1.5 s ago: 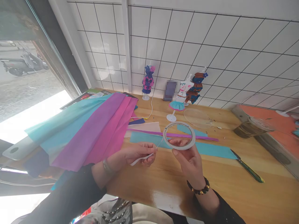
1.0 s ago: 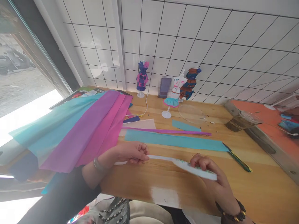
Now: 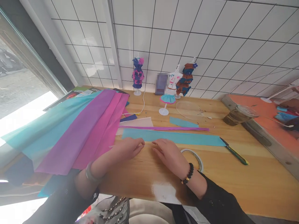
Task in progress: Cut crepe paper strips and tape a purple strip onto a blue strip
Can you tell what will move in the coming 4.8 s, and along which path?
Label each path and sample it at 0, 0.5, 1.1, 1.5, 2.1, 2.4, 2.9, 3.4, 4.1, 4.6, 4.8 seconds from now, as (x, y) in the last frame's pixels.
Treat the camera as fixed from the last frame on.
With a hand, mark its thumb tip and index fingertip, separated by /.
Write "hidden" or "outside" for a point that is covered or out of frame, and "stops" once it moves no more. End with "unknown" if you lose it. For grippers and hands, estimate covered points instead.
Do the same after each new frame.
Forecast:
roll of white double-sided tape: (192, 161) (192, 161) (192, 161) (192, 161) (184, 160) hidden hidden hidden (182, 161) (178, 155) (179, 155)
left hand: (142, 146)/(144, 147) (142, 141)/(141, 131) (142, 145)/(140, 144) (142, 145)/(140, 146) (138, 146)/(136, 147) (135, 144)/(133, 145) (131, 143)/(128, 144) (123, 145)/(117, 146) (120, 142)/(117, 143) (119, 139)/(116, 140) (118, 139)/(114, 140)
right hand: (156, 149)/(152, 146) (155, 147)/(154, 148) (155, 148)/(153, 149) (154, 149)/(153, 149) (156, 148)/(153, 136) (166, 150)/(164, 140) (167, 152)/(167, 152) (165, 156)/(165, 160) (167, 148)/(165, 149) (165, 143)/(165, 148) (163, 141)/(166, 147)

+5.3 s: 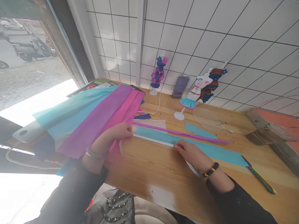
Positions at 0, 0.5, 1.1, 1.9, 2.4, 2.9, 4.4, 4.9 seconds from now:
roll of white double-sided tape: (192, 165) (191, 164) (191, 164) (191, 164) (191, 165) (191, 162) (189, 160) (191, 159)
left hand: (130, 136)/(128, 136) (130, 136)/(127, 135) (129, 136)/(126, 134) (130, 136)/(126, 133) (130, 128)/(129, 125) (153, 142)/(156, 142) (169, 151)/(171, 146) (171, 151)/(170, 148)

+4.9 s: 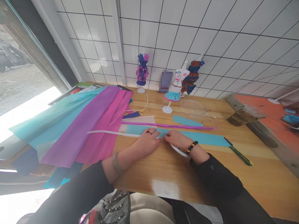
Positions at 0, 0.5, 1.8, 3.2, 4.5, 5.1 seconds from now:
roll of white double-sided tape: (180, 148) (187, 147) (216, 149) hidden (226, 149) (227, 148)
left hand: (161, 144)/(161, 141) (161, 144)/(161, 141) (161, 143)/(161, 141) (161, 143)/(162, 141) (194, 153)/(192, 144) (199, 152)/(199, 143)
right hand: (165, 138)/(168, 144) (172, 141)/(173, 142) (204, 139)/(208, 142) (202, 139)/(205, 140) (203, 139)/(204, 139) (206, 139)/(206, 139)

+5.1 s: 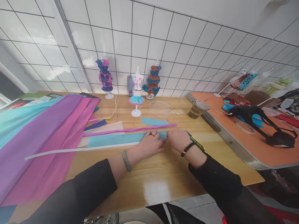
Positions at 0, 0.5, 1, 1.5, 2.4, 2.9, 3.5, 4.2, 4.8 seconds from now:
roll of white double-sided tape: (184, 141) (184, 141) (182, 144) (184, 146) (193, 139) (196, 139) hidden hidden (204, 136)
left hand: (165, 151)/(165, 141) (166, 151)/(164, 142) (165, 150)/(165, 141) (165, 149)/(165, 141) (165, 149)/(165, 141) (166, 149)/(165, 141) (174, 149)/(173, 140) (179, 147)/(179, 139) (181, 146)/(181, 139)
right hand: (169, 137)/(170, 136) (187, 131)/(187, 141) (189, 146)/(187, 146) (190, 146)/(188, 147) (188, 138)/(186, 137) (191, 136)/(191, 137) (191, 135)/(194, 137) (192, 135)/(191, 134) (191, 135)/(193, 139)

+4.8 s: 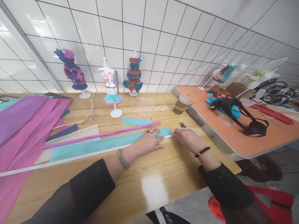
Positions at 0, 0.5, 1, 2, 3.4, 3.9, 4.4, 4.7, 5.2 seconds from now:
left hand: (164, 147)/(164, 138) (164, 147)/(164, 138) (164, 148)/(164, 138) (132, 157)/(135, 145) (46, 178)/(56, 166) (35, 177)/(47, 165) (66, 171)/(70, 159) (111, 178)/(114, 152) (113, 175)/(116, 151)

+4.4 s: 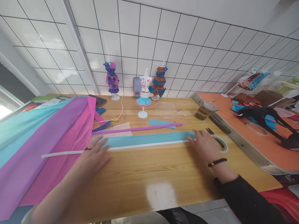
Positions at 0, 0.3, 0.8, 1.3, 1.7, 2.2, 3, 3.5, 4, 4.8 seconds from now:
left hand: (111, 156)/(111, 147) (146, 168)/(145, 147) (147, 166)/(147, 146) (144, 158)/(140, 140) (143, 156)/(139, 139) (143, 156)/(139, 139) (143, 156)/(142, 142) (142, 155)/(139, 139) (140, 154)/(138, 139) (138, 154)/(137, 140)
right hand: (182, 140)/(184, 133) (153, 164)/(148, 146) (161, 154)/(160, 137) (172, 143)/(179, 133) (162, 158)/(161, 142) (168, 151)/(169, 138) (173, 143)/(173, 133) (147, 151)/(146, 138) (141, 150)/(136, 140) (137, 154)/(132, 141)

